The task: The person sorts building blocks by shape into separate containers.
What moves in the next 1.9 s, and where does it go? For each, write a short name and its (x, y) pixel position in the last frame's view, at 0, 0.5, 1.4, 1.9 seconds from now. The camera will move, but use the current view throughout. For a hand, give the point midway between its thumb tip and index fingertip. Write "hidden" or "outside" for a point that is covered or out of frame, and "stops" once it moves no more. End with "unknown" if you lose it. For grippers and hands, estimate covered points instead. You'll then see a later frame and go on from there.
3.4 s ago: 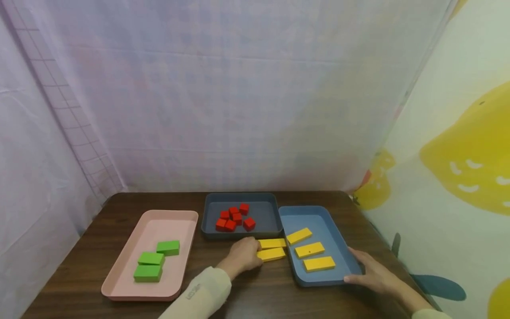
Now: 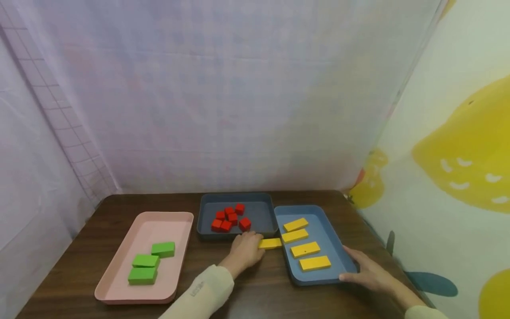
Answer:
yellow rectangular block: (269, 243) (266, 244) (282, 229) (296, 237)
left hand: (270, 242) (265, 246) (282, 229) (297, 237)

